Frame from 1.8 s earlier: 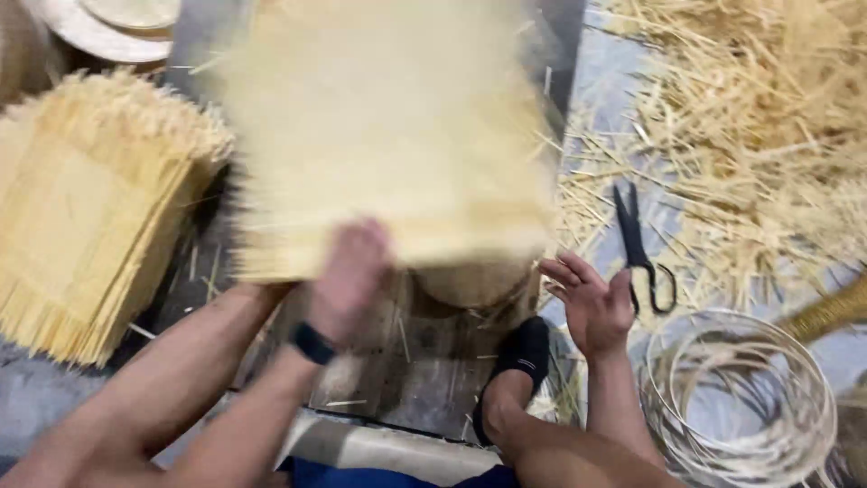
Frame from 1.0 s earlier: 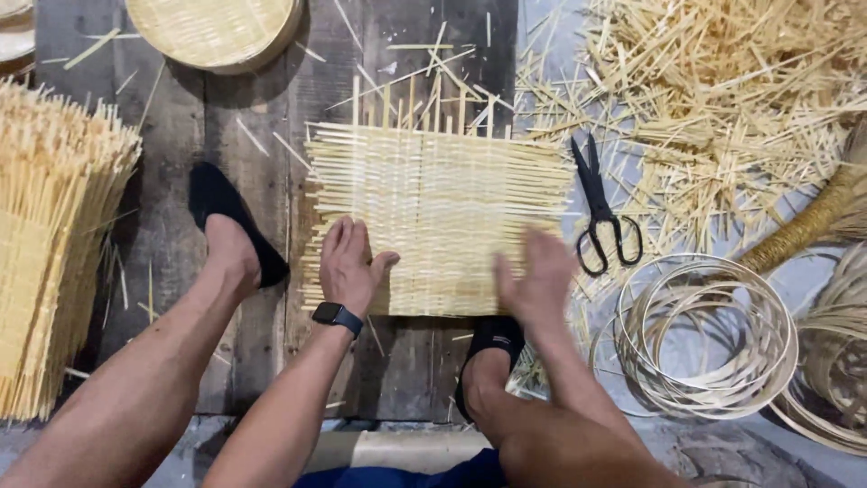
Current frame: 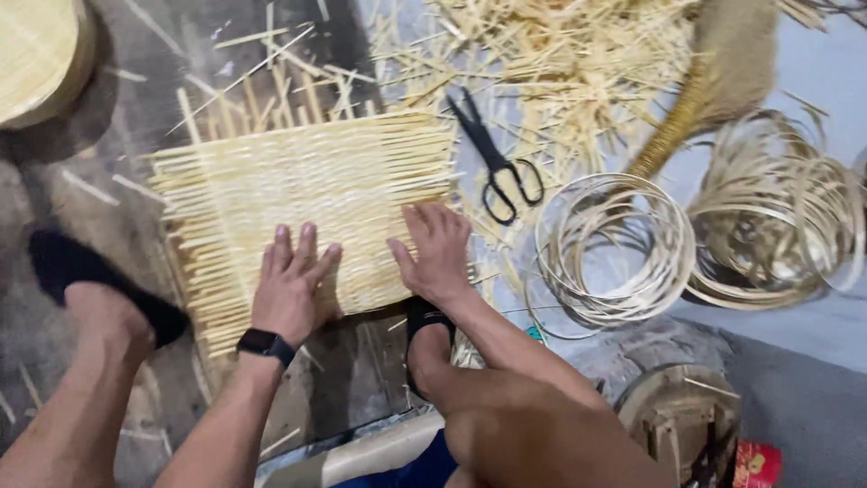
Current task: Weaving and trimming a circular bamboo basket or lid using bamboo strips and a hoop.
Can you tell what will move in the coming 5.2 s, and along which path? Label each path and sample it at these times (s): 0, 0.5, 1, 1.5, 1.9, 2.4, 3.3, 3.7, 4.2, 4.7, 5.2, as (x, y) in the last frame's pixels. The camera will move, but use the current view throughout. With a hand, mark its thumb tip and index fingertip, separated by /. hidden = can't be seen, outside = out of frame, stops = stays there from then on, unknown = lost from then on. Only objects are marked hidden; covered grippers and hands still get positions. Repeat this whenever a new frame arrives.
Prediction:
woven bamboo mat: (309, 221) (310, 225) (297, 257) stops
thin bamboo hoop: hidden (616, 260) (652, 201) (250, 184) (280, 268) (285, 233) (311, 250) (319, 254) (319, 255) (321, 253) (307, 262)
left hand: (332, 310)/(338, 245) (339, 318)/(337, 249) (349, 265)/(321, 207) (34, 224)/(90, 217) (120, 238)/(143, 275) (152, 245)/(165, 252) (230, 271)/(219, 266) (244, 275)/(234, 270) (239, 274)/(232, 269) (243, 273)/(235, 269) (232, 244)/(208, 229)
right hand: (394, 247)/(409, 208) (566, 261)/(576, 259) (668, 222)/(667, 224) (404, 76)/(376, 116) (360, 126)/(369, 180) (374, 205)/(378, 191) (383, 219)/(392, 210) (388, 222)/(397, 214) (395, 222)/(401, 218) (390, 222)/(394, 218) (348, 238)/(364, 206)

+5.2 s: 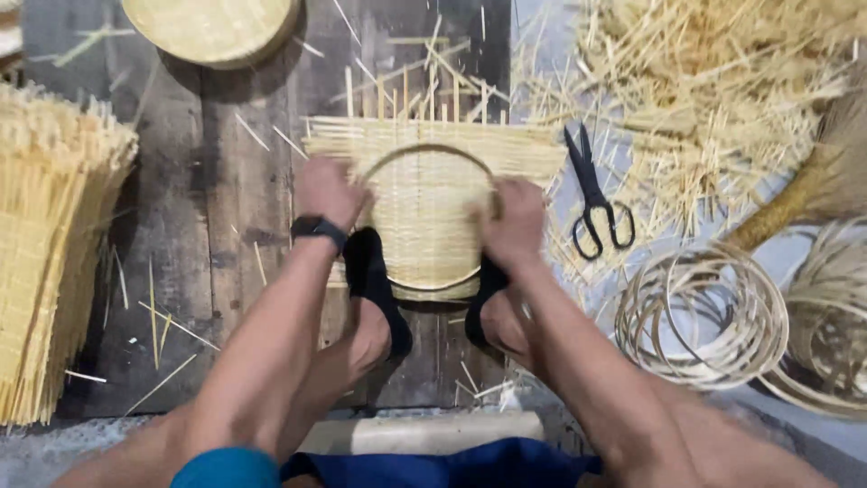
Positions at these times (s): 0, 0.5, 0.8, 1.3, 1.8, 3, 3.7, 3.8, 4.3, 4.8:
woven bamboo mat: (428, 206) (431, 179) (433, 186) (425, 173) (421, 175) (425, 197) (441, 181) (456, 179) (442, 165) (434, 182)
thin bamboo hoop: (427, 218) (436, 205) (434, 209) (425, 197) (420, 190) (423, 202) hidden hidden hidden hidden
black scissors: (593, 197) (593, 197) (593, 197) (593, 197) (593, 197) (593, 197) (593, 197) (584, 188) (570, 180) (578, 181)
left hand: (369, 185)/(353, 167) (419, 132)/(418, 124) (413, 132)/(420, 122) (430, 117)/(421, 128) (426, 116)/(410, 132) (389, 147)/(379, 149) (428, 266)/(440, 248) (437, 231)/(444, 200) (449, 226)/(449, 168) (399, 149)/(367, 137)
right hand: (471, 207)/(493, 183) (392, 268)/(392, 226) (396, 259)/(395, 221) (442, 120)/(439, 115) (458, 126)/(468, 136) (548, 116)/(548, 109) (559, 233)/(582, 219) (560, 228)/(589, 214) (560, 231)/(592, 220) (509, 232)/(508, 211)

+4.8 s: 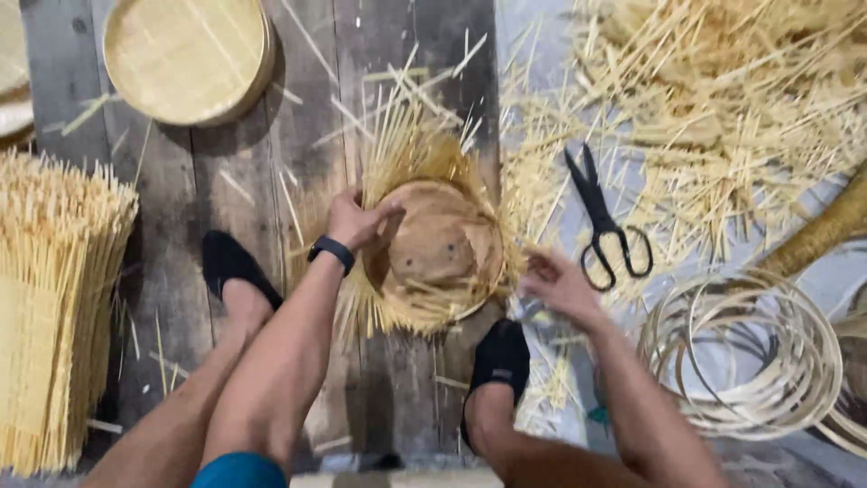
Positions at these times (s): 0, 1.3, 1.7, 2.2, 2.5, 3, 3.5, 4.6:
woven bamboo mat: (431, 241) (418, 229) (422, 235) (425, 242) (430, 242) (431, 250) (425, 251) (416, 254)
black scissors: (601, 221) (600, 257) (534, 254) (507, 210) (542, 226) (528, 222) (497, 216) (506, 209)
left hand: (397, 202)/(368, 189) (457, 246)/(414, 196) (451, 257)/(416, 199) (455, 261)/(421, 204) (439, 269)/(432, 207) (441, 286)/(449, 226) (471, 283)/(447, 237) (443, 299)/(437, 227)
right hand: (523, 282)/(524, 255) (596, 295)/(603, 281) (531, 275)/(567, 274) (533, 240)/(554, 223) (553, 240)/(576, 233) (537, 244)/(565, 225) (517, 243)/(538, 219) (541, 227)/(551, 217)

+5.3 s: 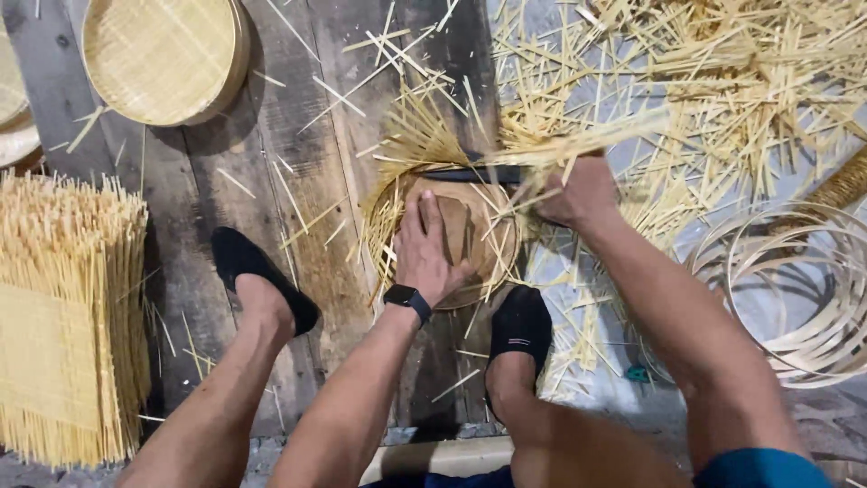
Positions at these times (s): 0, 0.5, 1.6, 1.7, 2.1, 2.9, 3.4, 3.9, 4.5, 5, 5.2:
woven bamboo mat: (439, 233) (443, 235) (432, 236) (432, 236) (432, 234) (435, 235) (421, 234) (442, 237) (432, 242) (459, 249) (468, 251)
thin bamboo hoop: hidden hidden (432, 236) (432, 236) (432, 234) (435, 236) (421, 234) (442, 237) (432, 242) (459, 249) (468, 251)
black scissors: (501, 175) (504, 179) (518, 180) (535, 177) (510, 171) (594, 164) (643, 160) (522, 203) (608, 183) (603, 205) (612, 217)
round wooden mold: (447, 237) (447, 237) (432, 239) (432, 239) (432, 236) (435, 237) (421, 236) (442, 240) (432, 243) (459, 251) (468, 254)
left hand: (470, 267)/(424, 189) (460, 263)/(443, 192) (483, 250)/(449, 199) (474, 258)/(455, 202) (470, 269)/(463, 212) (463, 281)/(466, 247) (465, 233)/(415, 201) (483, 264)/(461, 204) (452, 230)/(383, 203) (488, 282)/(460, 215) (465, 191)/(445, 166)
right hand: (540, 178)/(551, 168) (554, 191)/(561, 168) (546, 205)/(564, 189) (569, 182)/(581, 177) (544, 184)/(556, 170) (541, 169)/(543, 159) (615, 175)/(614, 196) (541, 237)/(571, 206) (594, 216)/(634, 219) (604, 239)/(641, 208) (550, 232)/(558, 220)

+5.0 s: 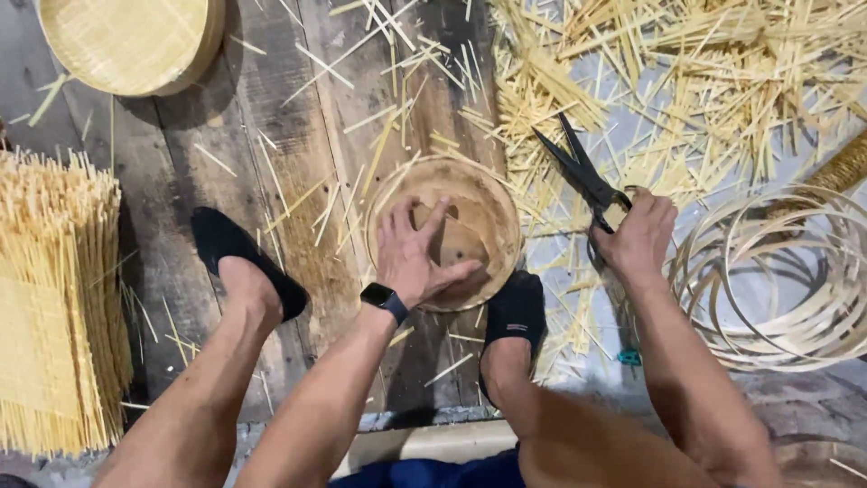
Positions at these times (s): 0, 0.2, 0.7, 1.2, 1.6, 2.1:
woven bamboo mat: (444, 233) (454, 235) (453, 246) (445, 251) (445, 256) (446, 231)
thin bamboo hoop: (444, 233) (454, 235) (453, 246) (445, 251) (445, 256) (446, 231)
round wooden mold: (444, 235) (454, 238) (454, 250) (445, 254) (445, 258) (446, 234)
left hand: (474, 267)/(446, 197) (451, 172)/(431, 145) (482, 172)/(459, 170) (381, 183)/(378, 192) (390, 223)/(380, 218) (396, 269)/(402, 260)
right hand: (596, 223)/(635, 192) (540, 216)/(549, 203) (513, 217)/(519, 213) (516, 249)/(530, 235) (516, 254)/(522, 251) (512, 250)/(507, 249)

